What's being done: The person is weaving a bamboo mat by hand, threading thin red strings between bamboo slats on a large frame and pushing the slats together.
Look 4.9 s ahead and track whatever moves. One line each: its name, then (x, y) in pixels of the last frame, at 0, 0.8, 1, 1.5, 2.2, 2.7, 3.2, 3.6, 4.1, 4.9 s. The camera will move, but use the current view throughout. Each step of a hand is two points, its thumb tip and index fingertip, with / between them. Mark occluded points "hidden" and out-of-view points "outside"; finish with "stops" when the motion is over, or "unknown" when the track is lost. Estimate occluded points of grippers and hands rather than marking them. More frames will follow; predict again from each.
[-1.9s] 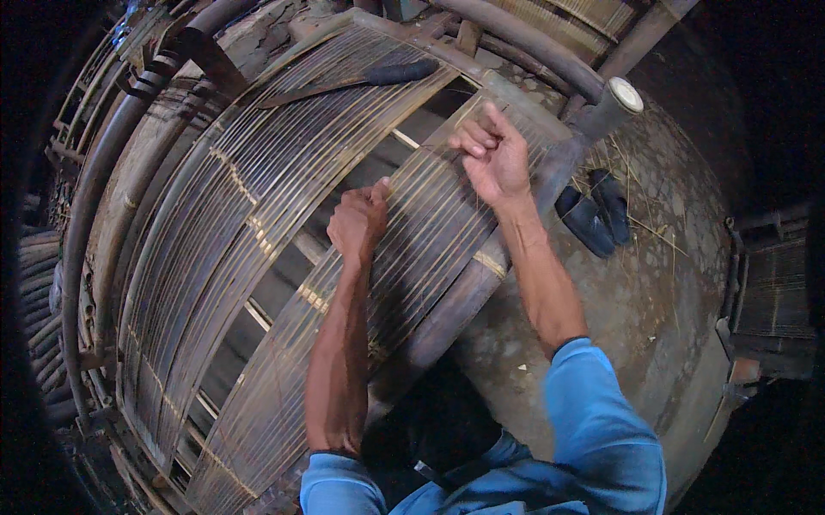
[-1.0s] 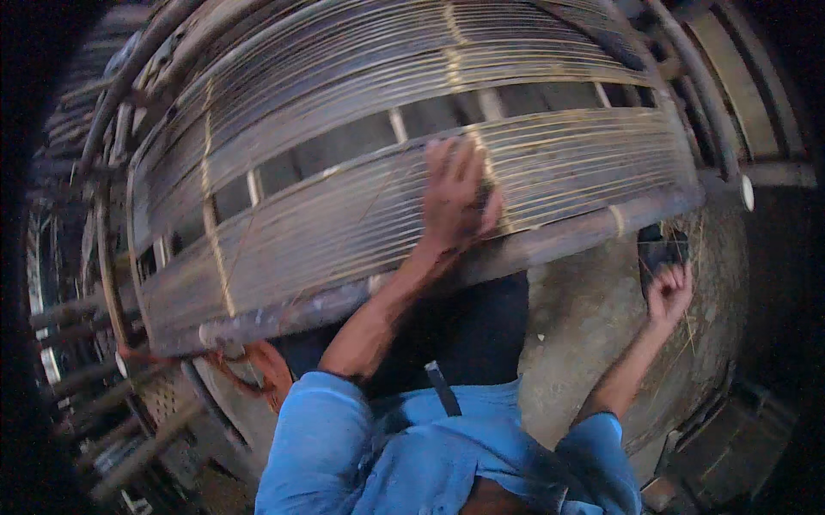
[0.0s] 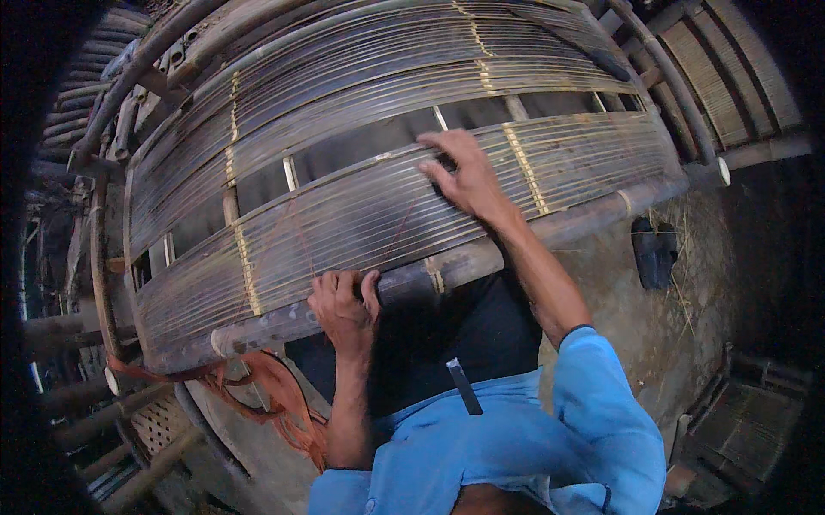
thin red string: (407, 212) (418, 205) (405, 194) (399, 194) (429, 120) (443, 132) (432, 209) (453, 233) (412, 329) (429, 186)
left hand: (370, 275)/(355, 278) (382, 271)/(371, 275) (383, 271)/(374, 274) (375, 275)/(374, 278) (403, 135)/(390, 131) (446, 133)/(442, 125) (428, 317)/(422, 319) (451, 461)/(429, 436) (420, 447)/(403, 437) (251, 313)/(246, 315)
right hand: (424, 168)/(424, 137) (412, 154)/(415, 142) (410, 154)/(407, 143) (391, 173)/(399, 165) (445, 122)/(445, 122) (459, 124)/(460, 126) (454, 127)/(466, 130) (458, 137)/(475, 133) (433, 300)/(466, 269) (291, 258)/(263, 250)

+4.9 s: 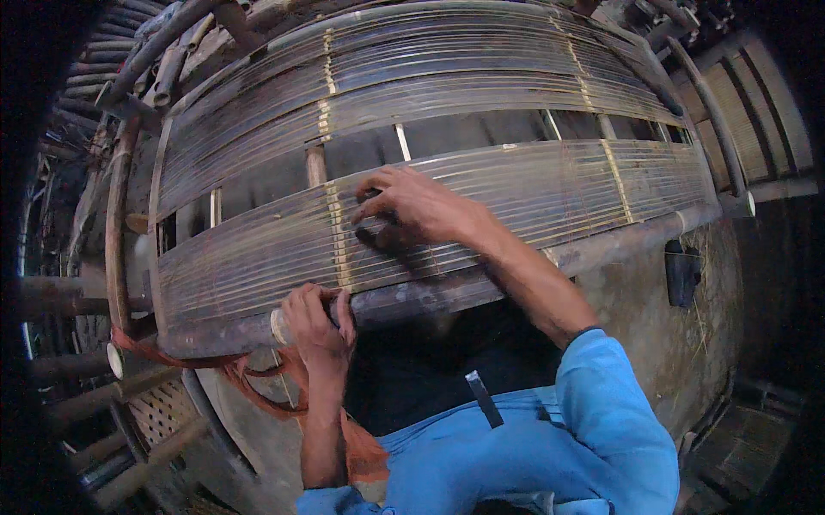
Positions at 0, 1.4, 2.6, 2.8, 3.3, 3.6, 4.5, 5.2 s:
thin red string: (428, 252) (417, 209) (406, 157) (410, 161) (372, 223) (372, 261) hidden hidden
left hand: (329, 294)/(324, 295) (322, 297)/(316, 303) (395, 164)/(391, 172) (402, 158)/(401, 136) (307, 322)/(320, 333) (285, 404)/(310, 421) (205, 324)/(196, 324) (158, 443)/(145, 434)
right hand: (391, 235)/(360, 220) (400, 158)/(402, 154) (422, 148)/(421, 152) (426, 152)/(423, 155) (428, 154)/(447, 159) (428, 162)/(448, 164) (298, 195)/(304, 186) (211, 279)/(206, 274)

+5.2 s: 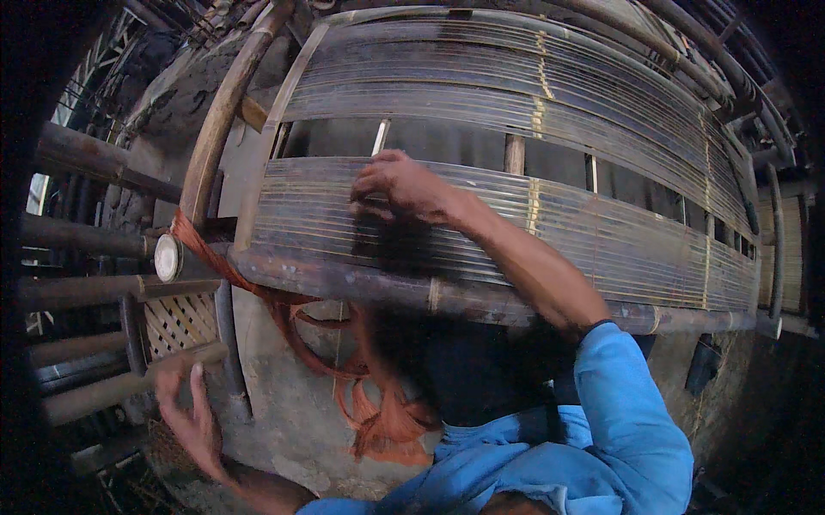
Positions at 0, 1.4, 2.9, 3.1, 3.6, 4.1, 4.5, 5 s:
thin red string: (353, 206) (384, 137) (329, 201) (349, 185) (381, 184) (381, 184) (381, 184) (413, 144)
long thin bamboo slat: (592, 153) (592, 153) (592, 153) (587, 150) (593, 166) (601, 192) (627, 200) (593, 189)
left hand: (197, 374)/(180, 358) (381, 145)/(382, 132) (195, 277)/(213, 302) (217, 322)/(230, 336) (311, 176)/(295, 153) (320, 199)/(295, 184) (306, 208)/(300, 208) (126, 189)/(133, 161)
right hand: (359, 210)/(350, 202) (394, 146)/(396, 141) (468, 148)/(479, 143) (573, 154)/(570, 138) (590, 171)/(588, 159) (566, 185)/(567, 181) (564, 176)/(572, 162) (417, 136)/(417, 130)

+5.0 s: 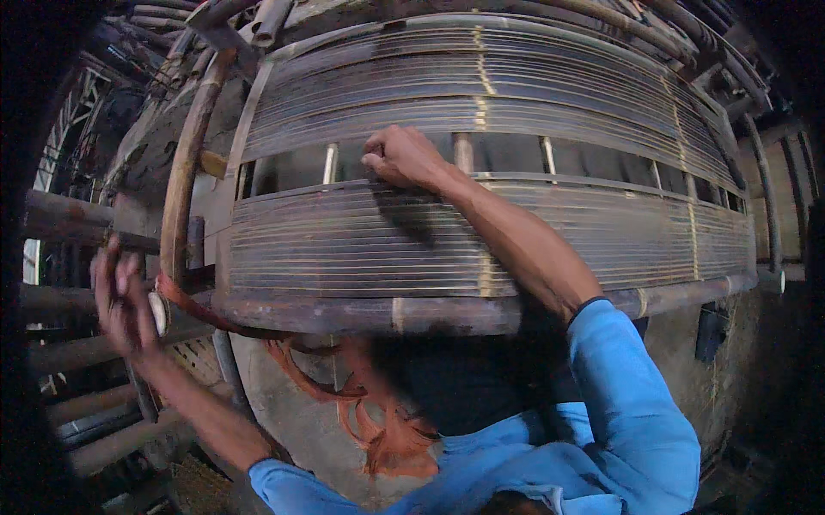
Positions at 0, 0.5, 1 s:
thin red string: (346, 178) (328, 168) (311, 168)
left hand: (109, 265)/(111, 237) (331, 173)/(327, 168) (315, 172)/(309, 138)
right hand: (363, 162)/(364, 155) (344, 178)/(348, 174) (327, 160)/(326, 154)

